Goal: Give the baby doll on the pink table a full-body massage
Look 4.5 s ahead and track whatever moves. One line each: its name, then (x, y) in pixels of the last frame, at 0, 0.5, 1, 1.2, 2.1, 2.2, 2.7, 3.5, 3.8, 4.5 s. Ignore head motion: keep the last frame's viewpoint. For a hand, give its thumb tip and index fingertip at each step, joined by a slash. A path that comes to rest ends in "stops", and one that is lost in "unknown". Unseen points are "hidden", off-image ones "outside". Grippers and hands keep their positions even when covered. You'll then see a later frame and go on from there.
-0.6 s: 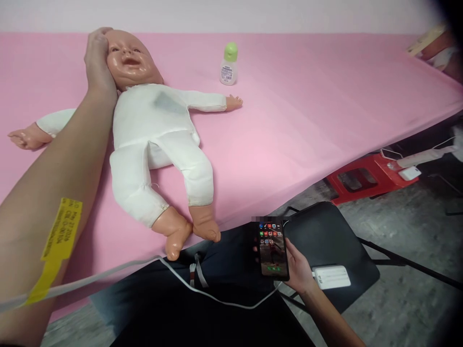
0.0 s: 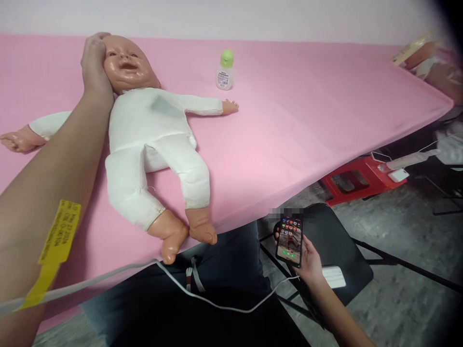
black smartphone: (290, 239) (320, 242) (307, 248) (307, 248) hidden hidden hidden hidden hidden hidden
left hand: (98, 35)/(109, 39) (95, 41)/(105, 37) (90, 39)/(108, 44) (101, 46)/(108, 44) (97, 61)/(107, 52) (100, 61)/(109, 53) (98, 56)/(107, 51) (96, 57)/(106, 50) (98, 47)/(114, 52) (102, 60)/(110, 52)
right hand: (300, 234)/(286, 230) (322, 238)/(318, 233) (352, 205)/(356, 199) (343, 135)/(355, 119) (129, 59)/(121, 51) (130, 59)/(122, 51) (129, 59)/(125, 54) (124, 60)/(127, 51) (128, 59)/(129, 55) (134, 64)/(126, 54)

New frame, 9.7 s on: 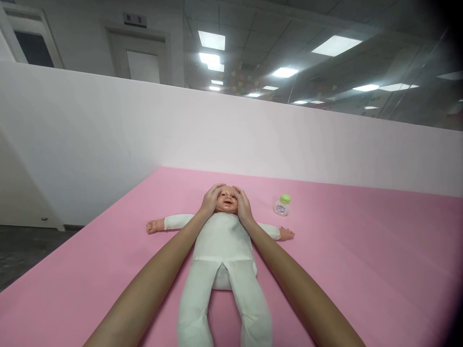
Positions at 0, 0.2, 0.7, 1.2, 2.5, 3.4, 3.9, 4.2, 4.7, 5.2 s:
left hand: (221, 190)/(226, 186) (222, 189)/(226, 186) (222, 189)/(226, 186) (222, 190)/(226, 186) (223, 190)/(226, 186) (221, 190)/(225, 186) (222, 189)/(225, 186) (220, 190)/(224, 186) (220, 189)/(224, 185) (225, 204)/(220, 185)
right hand: (236, 192)/(233, 188) (235, 192)/(233, 187) (235, 192)/(233, 187) (235, 192)/(233, 187) (234, 193)/(233, 187) (238, 193)/(238, 186) (236, 193)/(235, 190) (237, 193)/(235, 190) (237, 192)/(235, 189) (227, 205)/(231, 188)

